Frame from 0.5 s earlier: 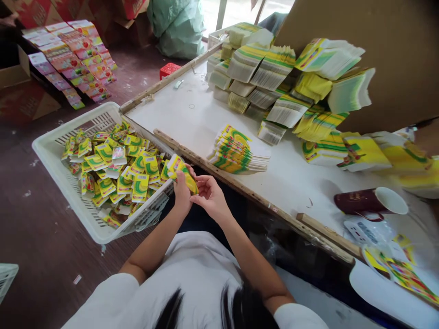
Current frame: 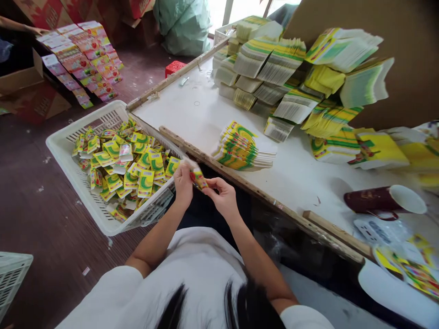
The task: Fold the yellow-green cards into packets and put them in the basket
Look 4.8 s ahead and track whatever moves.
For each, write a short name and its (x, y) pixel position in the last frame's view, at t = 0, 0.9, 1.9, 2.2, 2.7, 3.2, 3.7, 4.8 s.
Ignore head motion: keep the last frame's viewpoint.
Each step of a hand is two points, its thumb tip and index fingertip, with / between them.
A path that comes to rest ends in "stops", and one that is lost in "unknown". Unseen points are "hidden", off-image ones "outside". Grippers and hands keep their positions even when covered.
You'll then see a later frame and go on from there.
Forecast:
yellow-green card: (196, 175) (223, 188) (215, 184) (217, 190) (217, 185) (219, 184) (135, 156) hidden
left hand: (183, 163)/(194, 171) (221, 199)/(225, 173) (214, 195)/(222, 179) (217, 200)/(222, 176) (211, 195)/(212, 177) (216, 191)/(214, 176) (158, 165)/(127, 151) (207, 187)/(207, 178)
right hand: (203, 187)/(203, 183) (214, 181)/(210, 169) (214, 193)/(206, 184) (215, 201)/(209, 196) (218, 194)/(216, 183) (219, 191)/(222, 166) (256, 145)/(263, 131) (236, 150)/(246, 130)

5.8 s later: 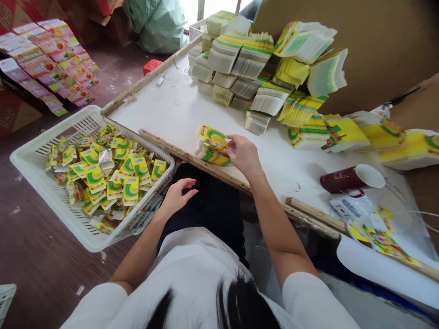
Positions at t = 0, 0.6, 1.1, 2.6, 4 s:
yellow-green card: (215, 138) (197, 155) (185, 175) (201, 191) (142, 164)
left hand: (197, 190)/(196, 182) (199, 183)/(198, 169) (180, 180)/(185, 170) (204, 197)/(197, 173) (156, 172)/(132, 158)
right hand: (226, 152)/(224, 140) (207, 172)/(212, 155) (186, 194)/(194, 181) (203, 187)/(193, 175) (218, 154)/(222, 136)

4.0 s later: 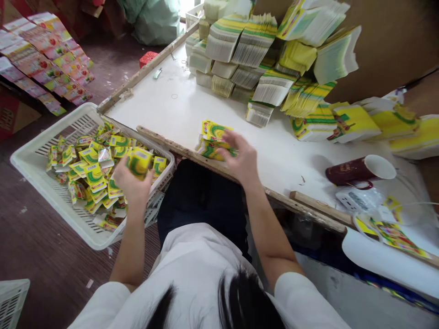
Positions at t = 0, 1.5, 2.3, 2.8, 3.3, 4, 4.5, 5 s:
yellow-green card: (139, 163) (109, 170) stops
yellow-green card: (217, 132) (175, 169) (185, 171) (194, 175) (204, 185) (200, 177) (198, 179) (184, 175)
left hand: (155, 170)/(130, 157) (179, 169)/(188, 161) (180, 167)/(181, 167) (201, 188)/(192, 171) (209, 195)/(202, 173) (200, 187)/(195, 172) (199, 189)/(196, 173) (187, 183)/(178, 167)
right hand: (217, 149)/(221, 130) (193, 179)/(196, 165) (196, 176)/(195, 176) (200, 181)/(205, 154) (201, 179)/(191, 165) (201, 179)/(200, 159) (198, 188)/(194, 180) (195, 181)/(195, 154)

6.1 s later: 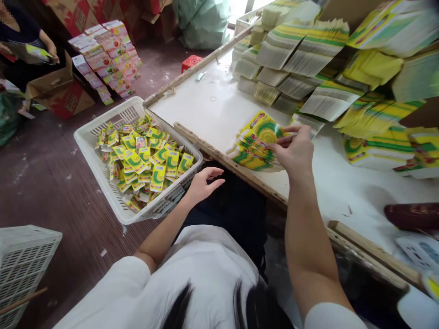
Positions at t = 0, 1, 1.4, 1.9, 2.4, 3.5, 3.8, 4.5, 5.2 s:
yellow-green card: (268, 129) (206, 170) (206, 168) (206, 167) (209, 166) (224, 183) hidden hidden hidden
left hand: (224, 181)/(223, 173) (203, 170)/(219, 166) (203, 168)/(218, 161) unknown
right hand: (265, 140)/(284, 131) (207, 183)/(221, 177) (210, 186)/(222, 173) (204, 188)/(213, 175) (210, 183)/(212, 176) (230, 184)/(226, 182) unknown

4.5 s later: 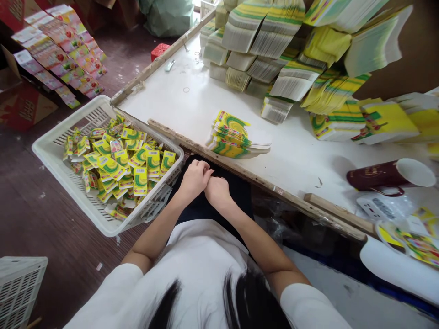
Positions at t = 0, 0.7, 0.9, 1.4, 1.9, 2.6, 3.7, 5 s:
left hand: (211, 172)/(210, 172) (205, 171)/(209, 171) (205, 170)/(208, 173) (204, 171)/(206, 171) (204, 172)/(207, 171) (203, 173)/(204, 173) (204, 172)/(203, 172) (200, 176)/(193, 156)
right hand: (209, 182)/(207, 183) (209, 181)/(206, 181) (209, 180)/(206, 179) (210, 180)/(207, 177) (210, 181)/(206, 177) (209, 182)/(205, 177) (209, 181)/(204, 174) (211, 179)/(207, 171)

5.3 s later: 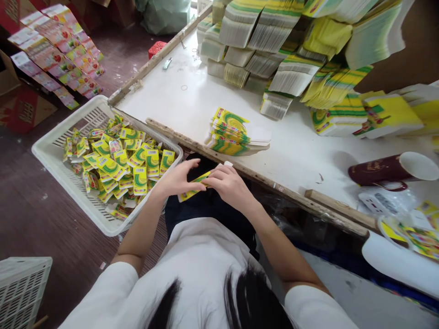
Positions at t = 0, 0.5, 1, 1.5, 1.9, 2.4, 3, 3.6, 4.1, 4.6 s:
yellow-green card: (202, 182) (205, 175) (207, 177) (210, 176) (212, 176) (207, 179) (202, 175) (203, 175) (161, 159) (162, 161)
left hand: (203, 184)/(201, 163) (208, 189)/(201, 162) (208, 191)/(203, 167) (209, 188)/(206, 167) (209, 189)/(207, 172) (208, 191)/(204, 172) (201, 185)/(199, 168) (202, 184)/(201, 168) (156, 158)/(153, 154) (184, 166)/(182, 158)
right hand: (208, 183)/(203, 182) (213, 169)/(206, 158) (215, 168)/(205, 168) (217, 171)/(213, 172) (210, 171)/(208, 171) (211, 177)/(206, 162) (208, 181)/(203, 170) (209, 182)/(205, 174) (231, 143)/(234, 128) (242, 134)/(243, 118)

